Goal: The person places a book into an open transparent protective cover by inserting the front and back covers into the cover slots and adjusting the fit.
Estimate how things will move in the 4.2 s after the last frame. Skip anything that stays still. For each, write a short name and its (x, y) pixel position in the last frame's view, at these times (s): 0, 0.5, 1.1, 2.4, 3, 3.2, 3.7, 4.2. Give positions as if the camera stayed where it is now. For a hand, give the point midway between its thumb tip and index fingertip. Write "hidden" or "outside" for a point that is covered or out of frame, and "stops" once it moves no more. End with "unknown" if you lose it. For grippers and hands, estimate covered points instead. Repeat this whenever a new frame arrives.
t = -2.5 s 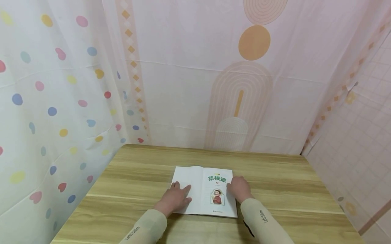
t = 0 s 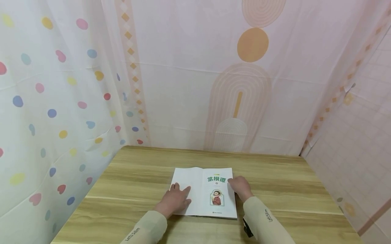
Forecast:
left hand: (181, 193) (180, 192) (181, 191) (190, 177) (184, 172) (182, 172) (171, 182) unknown
right hand: (223, 180) (221, 177) (212, 167) (199, 166) (211, 165) (216, 165) (214, 171) unknown

